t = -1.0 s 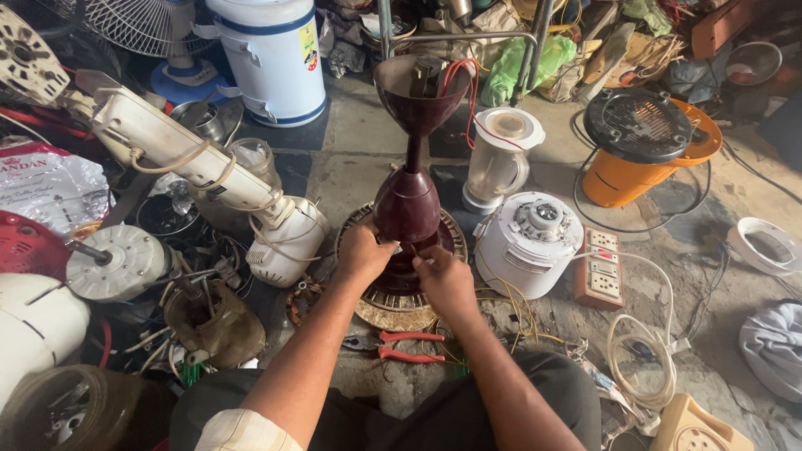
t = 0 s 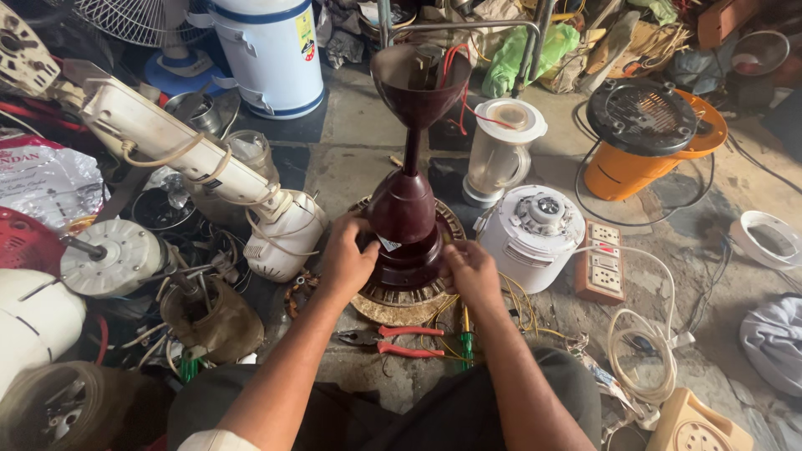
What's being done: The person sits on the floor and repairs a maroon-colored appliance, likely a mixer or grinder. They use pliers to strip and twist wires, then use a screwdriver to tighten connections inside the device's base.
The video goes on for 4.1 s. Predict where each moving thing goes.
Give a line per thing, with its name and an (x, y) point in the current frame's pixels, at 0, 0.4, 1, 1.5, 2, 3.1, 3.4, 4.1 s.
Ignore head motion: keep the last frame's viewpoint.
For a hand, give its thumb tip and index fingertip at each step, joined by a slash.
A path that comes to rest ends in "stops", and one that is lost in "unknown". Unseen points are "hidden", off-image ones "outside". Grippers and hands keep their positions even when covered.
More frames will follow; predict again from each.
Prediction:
small yellow screwdriver: (449, 247) (461, 243) (455, 238) (466, 242) (511, 262) (404, 348) (404, 349) hidden
left hand: (376, 245)/(368, 225) (412, 242)/(379, 195) (424, 240)/(377, 193) (379, 395)/(378, 355) (383, 403)/(386, 387) (379, 408)/(382, 393) stops
right hand: (447, 249)/(445, 247) (457, 245)/(454, 245) (453, 247)/(452, 249) (459, 246)/(459, 246) (541, 260)/(562, 233) (388, 357)/(407, 354) (385, 357)/(396, 355) (417, 371)/(399, 357)

